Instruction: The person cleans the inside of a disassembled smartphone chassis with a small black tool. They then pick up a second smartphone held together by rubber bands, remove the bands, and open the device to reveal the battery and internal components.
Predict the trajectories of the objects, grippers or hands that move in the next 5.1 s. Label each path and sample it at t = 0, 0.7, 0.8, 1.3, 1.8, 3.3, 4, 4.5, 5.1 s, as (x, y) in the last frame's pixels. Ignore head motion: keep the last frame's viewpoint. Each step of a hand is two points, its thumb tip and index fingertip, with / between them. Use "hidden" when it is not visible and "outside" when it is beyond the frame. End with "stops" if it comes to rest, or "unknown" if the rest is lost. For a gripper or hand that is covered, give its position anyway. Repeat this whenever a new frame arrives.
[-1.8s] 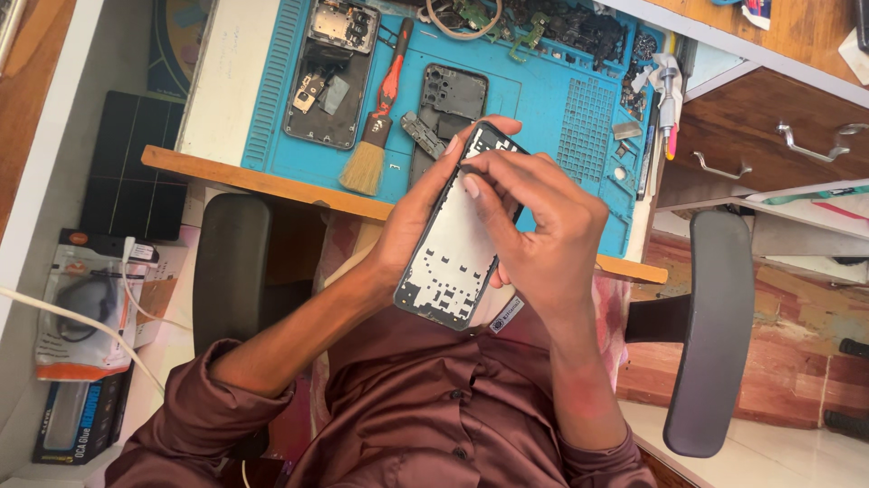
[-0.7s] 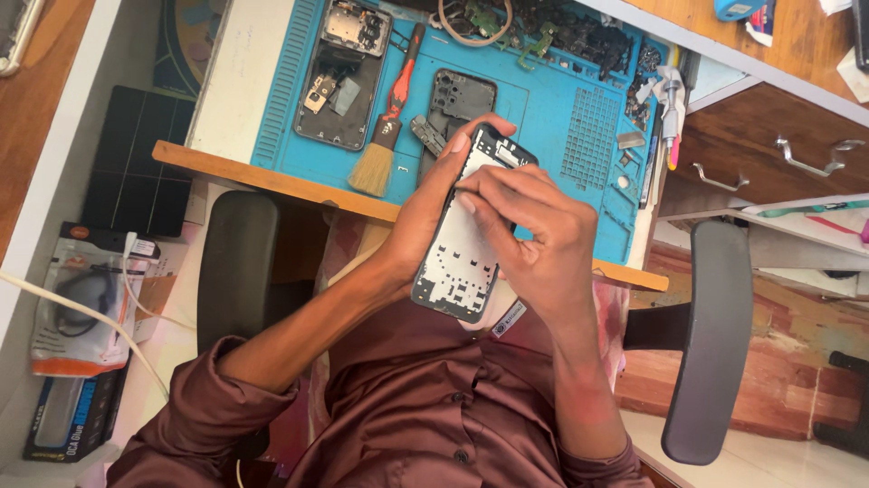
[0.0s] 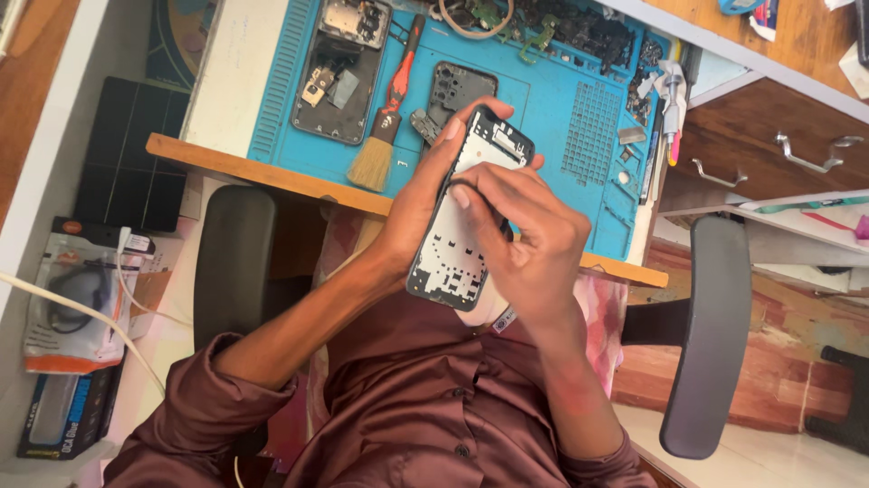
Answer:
black smartphone chassis with silver inner plate: (470, 209) (465, 208) (468, 210) (473, 216) (477, 217) (478, 223) (482, 227) stops
small black scraping tool: (460, 183) (445, 200) (442, 210) (448, 227) (470, 204) (498, 158) (502, 165) (493, 171) (497, 171)
left hand: (454, 124)/(504, 111) (440, 123)/(495, 102) (439, 122)/(495, 101) (447, 123)/(503, 112) (449, 126)/(510, 110) (469, 133)/(534, 124) (480, 138)/(542, 134) (477, 143)/(528, 135) (478, 145)/(528, 138)
right hand: (458, 192)/(469, 176) (448, 205)/(457, 189) (446, 214)/(453, 196) (450, 231)/(457, 210) (468, 213)/(477, 188) (502, 174)/(513, 150) (503, 179)/(518, 159) (495, 180)/(500, 157) (495, 180)/(504, 158)

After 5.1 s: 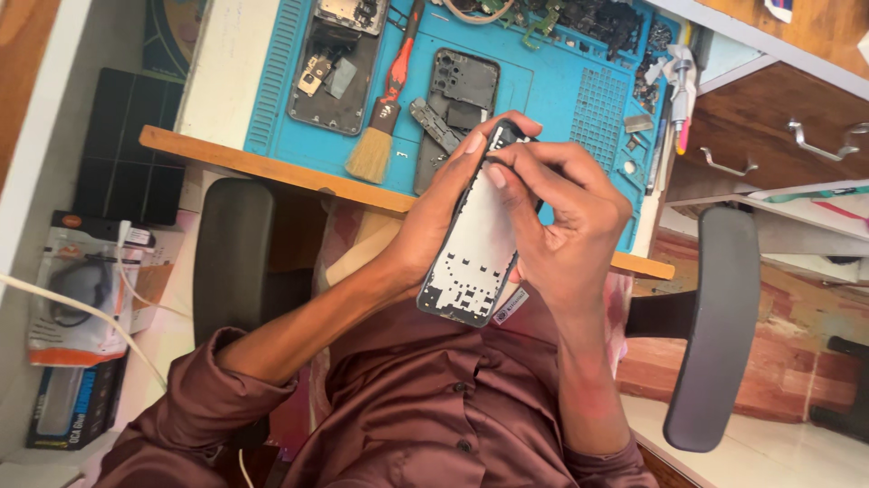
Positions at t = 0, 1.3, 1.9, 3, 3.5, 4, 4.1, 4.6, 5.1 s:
small black scraping tool: (496, 161) (504, 167) (514, 155) (510, 170) (510, 164) stops
left hand: (476, 134)/(528, 126) (488, 131)/(538, 127) (491, 134)/(544, 129) (494, 137)/(552, 143) (492, 137)/(552, 134) (485, 138)/(551, 135) stops
right hand: (494, 171)/(503, 147) (507, 176)/(511, 155) (512, 168)/(527, 145) (508, 177)/(519, 157) (506, 178)/(515, 153) (513, 175)/(526, 149) (510, 175)/(524, 148) (507, 173)/(522, 146) (509, 166)/(526, 144)

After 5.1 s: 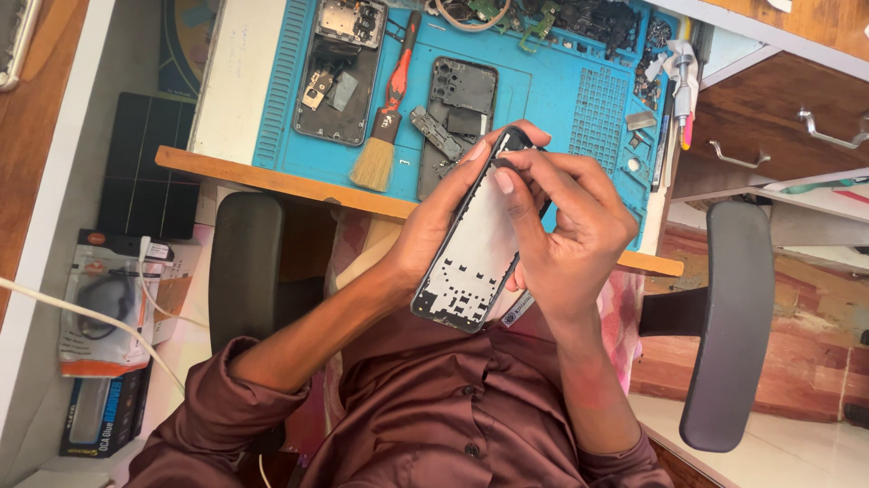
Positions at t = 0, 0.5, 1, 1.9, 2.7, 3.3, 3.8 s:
black smartphone chassis with silver inner plate: (481, 230) (477, 234) (480, 214) (470, 205) (466, 205) (463, 206) (471, 203)
small black scraping tool: (502, 164) (482, 188) (456, 210) (444, 210) (436, 211) (430, 240) hidden
left hand: (477, 150)/(543, 139) (472, 143)/(524, 142) (458, 120)/(521, 116) (439, 119)/(495, 108) (430, 116)/(488, 107) (433, 112)/(490, 103) (426, 113)/(495, 89)
right hand: (503, 173)/(518, 151) (485, 189)/(492, 165) (460, 217)/(464, 197) (448, 213)/(455, 194) (440, 218)/(445, 200) (436, 240)/(437, 217) (682, 143)/(671, 132)

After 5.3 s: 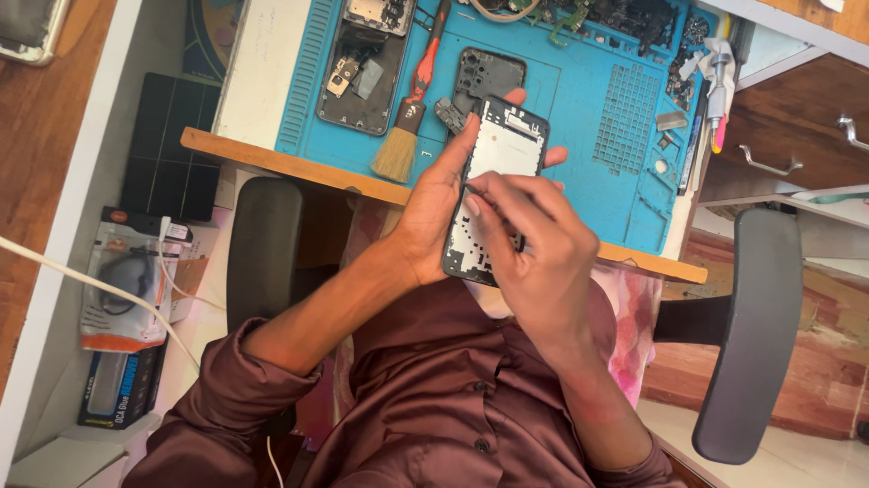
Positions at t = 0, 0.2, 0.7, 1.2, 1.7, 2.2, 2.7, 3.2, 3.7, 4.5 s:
black smartphone chassis with silver inner plate: (494, 192) (484, 183) (478, 180) (481, 181) (481, 181) (479, 180) (476, 176) (472, 178) (478, 180) (481, 185)
small black scraping tool: (474, 190) (448, 220) (444, 219) (451, 222) (443, 240) (442, 229) (438, 241) (435, 250) (446, 252) (448, 228)
left hand: (465, 117)/(521, 97) (454, 108)/(508, 86) (446, 104)/(495, 83) (451, 109)/(497, 89) (450, 107)/(498, 90) (447, 106)/(499, 89) (440, 104)/(489, 86) (438, 102)/(487, 85) (451, 106)/(495, 92) (449, 111)/(497, 95)
right hand: (473, 202)/(483, 179) (457, 226)/(463, 203) (445, 226)/(452, 206) (453, 228)/(456, 211) (449, 242)/(449, 225) (446, 237)/(449, 217) (446, 247)/(448, 228) (445, 254)/(441, 234) (460, 253)/(451, 233) (456, 233)/(453, 215)

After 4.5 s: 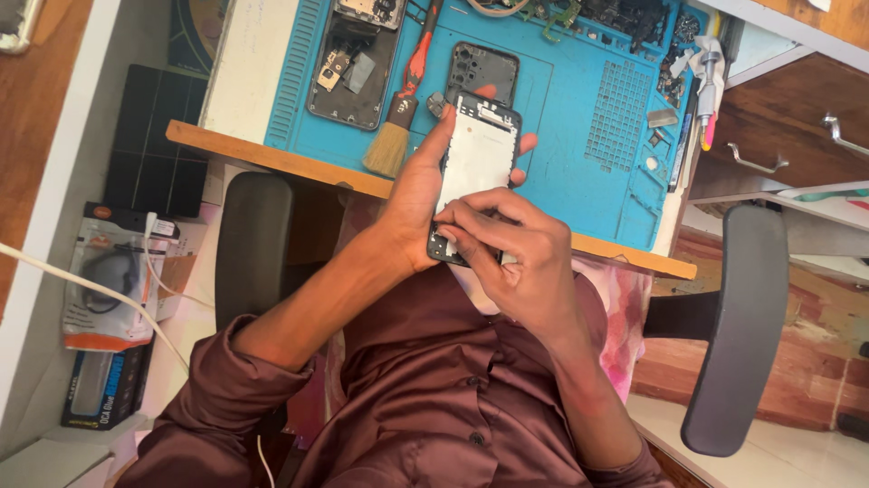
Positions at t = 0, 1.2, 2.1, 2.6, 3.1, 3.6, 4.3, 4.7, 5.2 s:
small black scraping tool: (443, 224) (441, 212) (443, 215) (439, 205) (429, 248) (436, 256) (435, 249) (432, 254) (434, 260)
left hand: (444, 106)/(492, 90) (441, 95)/(488, 77) (433, 96)/(482, 77) (433, 96)/(484, 75) (439, 100)/(487, 85) (449, 106)/(495, 98) (453, 106)/(502, 91) (452, 105)/(503, 93) (456, 111)/(506, 105)
right hand: (451, 230)/(448, 211) (446, 223)/(449, 204) (448, 222)/(448, 203) (446, 215)/(451, 194) (437, 251)/(432, 233) (473, 247)/(437, 234) (446, 246)/(437, 233) (443, 250)/(435, 236) (466, 248)/(435, 243)

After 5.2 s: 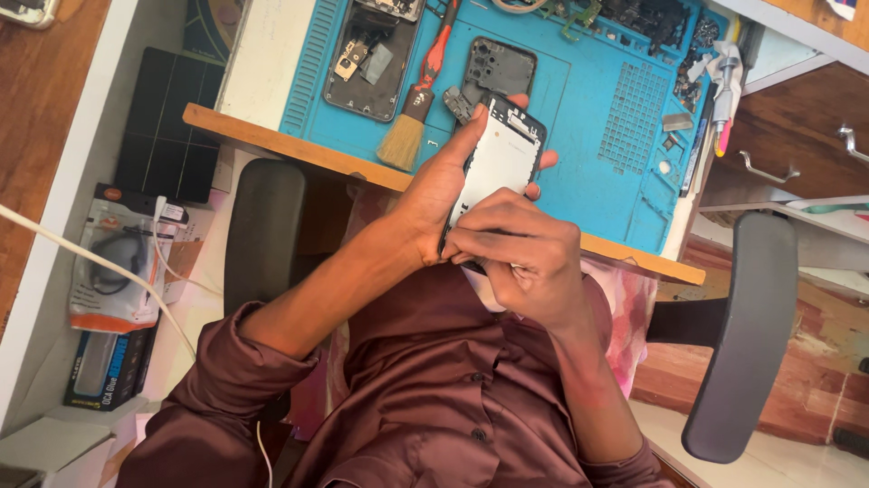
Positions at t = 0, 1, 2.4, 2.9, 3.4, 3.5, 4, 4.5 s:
black smartphone chassis with silver inner plate: (493, 184) (496, 185) (507, 177) (521, 250) (561, 159) (548, 160) (556, 193) (552, 202)
small black scraping tool: (449, 253) (450, 257) hidden hidden hidden hidden hidden (535, 139)
left hand: (476, 104)/(526, 100) (480, 106)/(533, 98) (474, 84)/(550, 72) (522, 134)/(580, 109) (574, 240)/(537, 50) (574, 234)/(510, 33) (570, 269)/(549, 85) (557, 273)/(561, 89)
right hand: (481, 243)/(451, 236) (460, 257)/(451, 238) outside/(866, 253) (594, 224)/(582, 222) (630, 181)/(615, 192) (629, 186)/(621, 176) (631, 166)/(651, 147) (539, 160)/(555, 128)

